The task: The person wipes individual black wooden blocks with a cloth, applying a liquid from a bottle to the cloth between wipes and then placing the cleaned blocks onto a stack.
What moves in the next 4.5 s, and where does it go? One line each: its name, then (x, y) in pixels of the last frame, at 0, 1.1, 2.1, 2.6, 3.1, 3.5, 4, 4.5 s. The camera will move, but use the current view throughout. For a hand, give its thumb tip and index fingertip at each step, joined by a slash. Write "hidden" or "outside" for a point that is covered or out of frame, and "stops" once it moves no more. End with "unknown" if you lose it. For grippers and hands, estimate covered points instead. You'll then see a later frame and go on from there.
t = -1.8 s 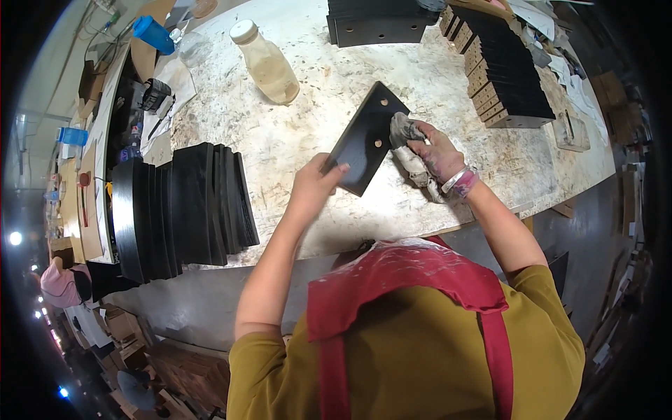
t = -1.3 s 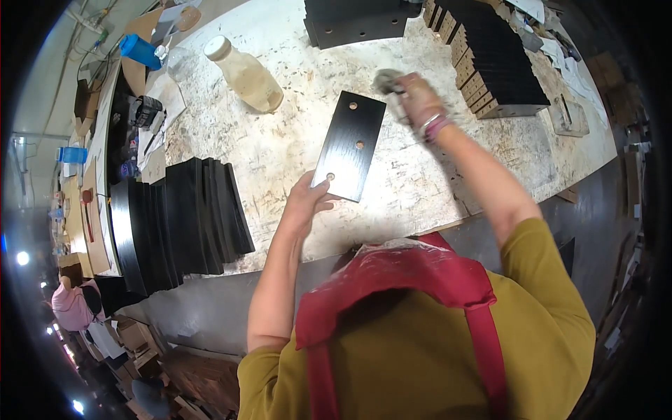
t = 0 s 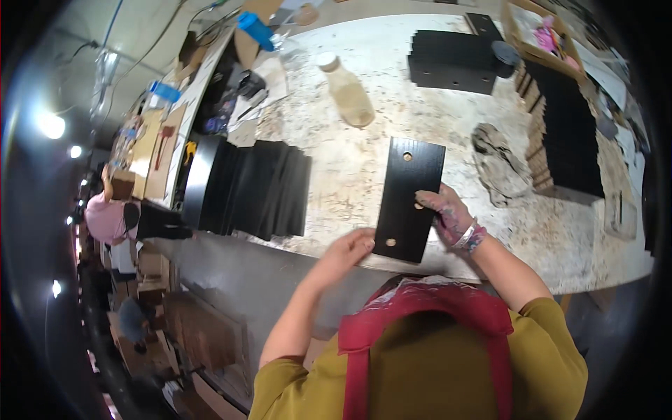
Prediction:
black wooden block with three holes: (410, 199) (379, 198) (378, 200) (386, 199) (392, 204) (393, 207) (399, 195) (455, 134)
small grey sanding block: hidden hidden (250, 88) (355, 133) (366, 146) (368, 153) (361, 107) (329, 143)
left hand: (368, 236)/(370, 224) (258, 99)/(259, 95) (255, 90)/(250, 85) (356, 137)/(361, 115) (359, 146)/(380, 134) (364, 157)/(377, 141) (355, 111)/(359, 90) (321, 142)/(319, 121)
right hand: (421, 195)/(414, 186) (387, 202)/(377, 183) (382, 199)/(378, 184) (394, 194)/(380, 180) (405, 199)/(386, 179) (406, 201)/(390, 179) (409, 185)/(397, 167) (489, 132)/(483, 120)

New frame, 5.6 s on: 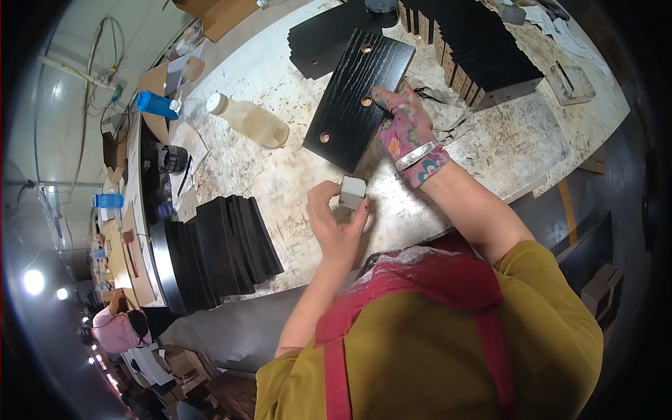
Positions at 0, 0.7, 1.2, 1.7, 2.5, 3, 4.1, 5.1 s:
black wooden block with three holes: (357, 100) (354, 103) (393, 118) (432, 113) (419, 156) (398, 144) (371, 149) (351, 195)
stained grey cloth: (439, 111) (439, 111) (439, 111) (439, 111) (439, 111) (439, 111) (439, 111) (358, 149)
small grey sanding block: (352, 193) (311, 203) (246, 191) (210, 178) (206, 158) (183, 163) hidden hidden
left hand: (360, 200)/(338, 188) (321, 211)/(300, 198) (244, 197)/(227, 191) (209, 184)/(192, 179) (202, 152)/(197, 158) (186, 166)/(182, 163) (279, 191)/(257, 155) (343, 164)/(343, 159)
right hand: (386, 95)/(388, 81) (383, 104)/(386, 82) (395, 99)/(373, 97) (403, 78)/(362, 77) (413, 119)/(402, 124) (401, 108)/(396, 111) (382, 126)/(378, 123) (341, 131)/(344, 123)

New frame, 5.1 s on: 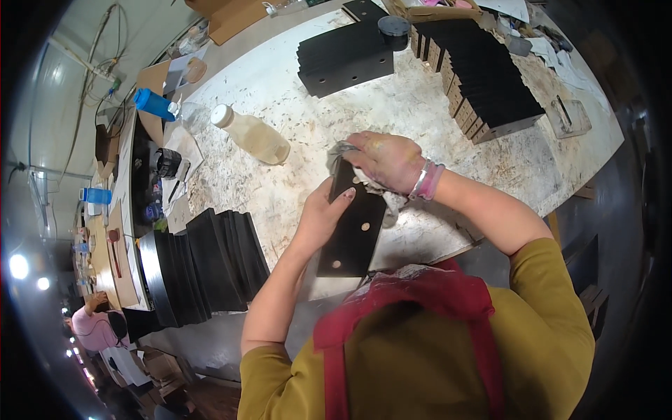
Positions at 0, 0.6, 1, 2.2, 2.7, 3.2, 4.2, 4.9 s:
black wooden block with three holes: (353, 220) (352, 223) (333, 131) (287, 208) (204, 267) hidden hidden hidden
black wooden block with three holes: (353, 76) (353, 76) (353, 76) (353, 76) (353, 76) (353, 76) (366, 159) (374, 186)
stained grey cloth: (362, 173) (361, 160) (421, 175) (363, 201) (395, 214) (432, 183) (438, 141) (390, 167)
left hand: (347, 189)/(347, 183) (345, 173)/(349, 170) (289, 115)/(298, 107) (247, 196)/(243, 177) (207, 234)/(189, 219) (287, 192)/(260, 162) (336, 169)/(338, 167) (343, 202)/(345, 200)
right hand: (350, 156)/(352, 147) (364, 141)/(357, 119) (459, 139)/(432, 131) (343, 210)/(338, 157) (392, 207)/(386, 177) (431, 164)/(435, 141) (423, 118)/(422, 100) (382, 172)/(378, 171)

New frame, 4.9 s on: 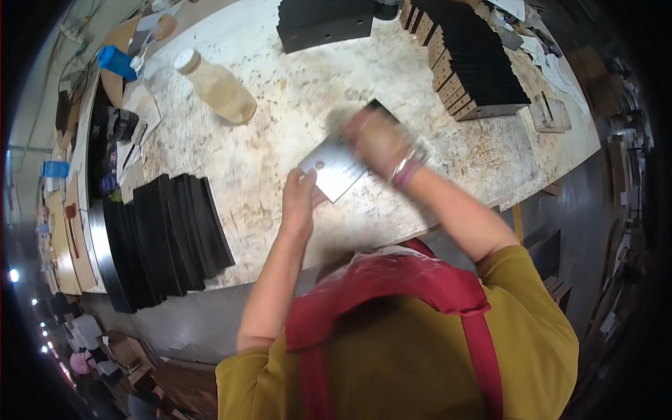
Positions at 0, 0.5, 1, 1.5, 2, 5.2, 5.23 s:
black wooden block with three holes: (346, 152) (350, 147) (354, 166) (354, 164) (356, 164) (364, 149) (363, 146)
stained grey cloth: (362, 134) (428, 123) (442, 133) (404, 114) (415, 112) (358, 180) (361, 179)
left hand: (310, 169)/(312, 167) (310, 173)/(310, 171) (318, 219)/(317, 188) (332, 212)/(295, 170) (336, 213)/(295, 166) (327, 183)/(325, 177) (327, 182)/(325, 177)
right hand: (355, 139)/(350, 138) (415, 115)/(415, 108) (438, 115)/(440, 107) (382, 119)/(378, 117) (412, 111)/(411, 97) (350, 185)/(348, 181) (351, 187)/(349, 184)

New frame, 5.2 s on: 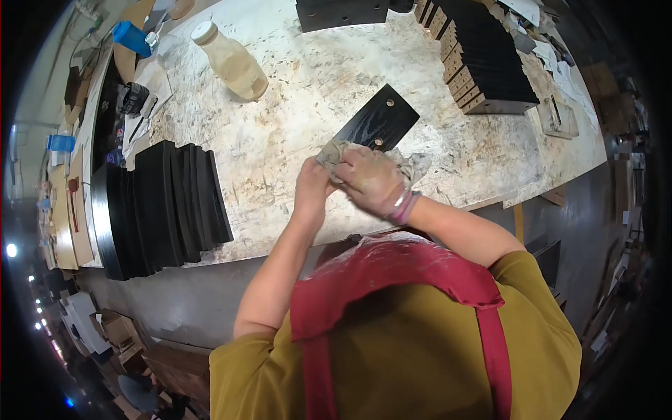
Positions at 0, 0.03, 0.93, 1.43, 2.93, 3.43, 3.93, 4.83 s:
stained grey cloth: (362, 163) (365, 161) (371, 153) (417, 144) (428, 133) (378, 106) (350, 148) (404, 85)
plastic bottle with white cap: (232, 63) (232, 63) (232, 63) (227, 63) (243, 72) stops
left hand: (331, 164)/(329, 159) (331, 164)/(329, 159) (361, 130)/(359, 120) (246, 65)/(204, 62) (268, 90)/(214, 78) (347, 177)/(320, 128) (347, 179)/(323, 130) (341, 182)/(317, 136)
right hand: (354, 167)/(352, 163) (355, 169)/(353, 165) (388, 138)/(370, 131) (436, 134)/(407, 131) (459, 122)/(445, 107) (381, 134)/(363, 124) (361, 155)/(349, 152) (399, 96)/(394, 93)

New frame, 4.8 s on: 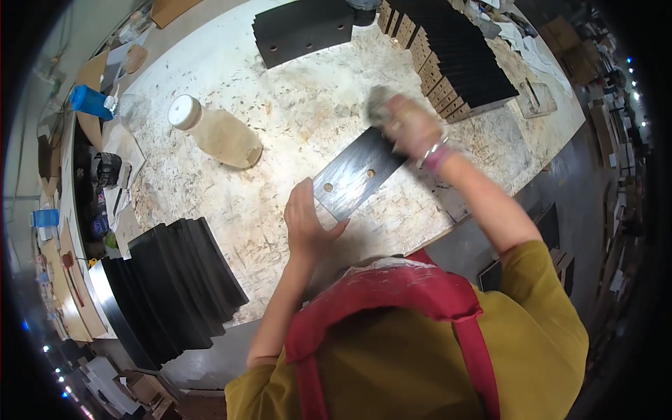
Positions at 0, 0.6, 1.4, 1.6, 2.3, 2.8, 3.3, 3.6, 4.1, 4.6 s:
black wooden block with three holes: (359, 172) (360, 170) (358, 178) (358, 171) (343, 168) (334, 192) (331, 198) (331, 182) (349, 142) (339, 144)
stained grey cloth: (386, 111) (365, 149) (367, 118) (354, 141) (405, 127) (313, 185) (390, 109) (406, 117) stops
plastic bottle with white cap: (218, 133) (218, 133) (218, 133) (218, 133) (218, 133) (218, 133) (218, 133) (218, 133) (215, 126) (209, 67)
left hand: (340, 220)/(308, 183) (339, 222)/(307, 182) (338, 225)/(307, 183) (340, 221)/(307, 181) (314, 193)/(337, 190) (317, 221)/(340, 208) (322, 235)/(328, 217) (323, 233)/(319, 208) (255, 140)/(209, 134) (244, 88)/(210, 83)
right hand: (382, 122)/(376, 119) (368, 154)/(363, 144) (372, 128)/(366, 119) (357, 163)/(352, 158) (398, 151)/(397, 132) (319, 196)/(314, 190) (387, 118)/(387, 91) (366, 180)/(351, 167) (369, 144)/(357, 137) (360, 141)/(354, 135)

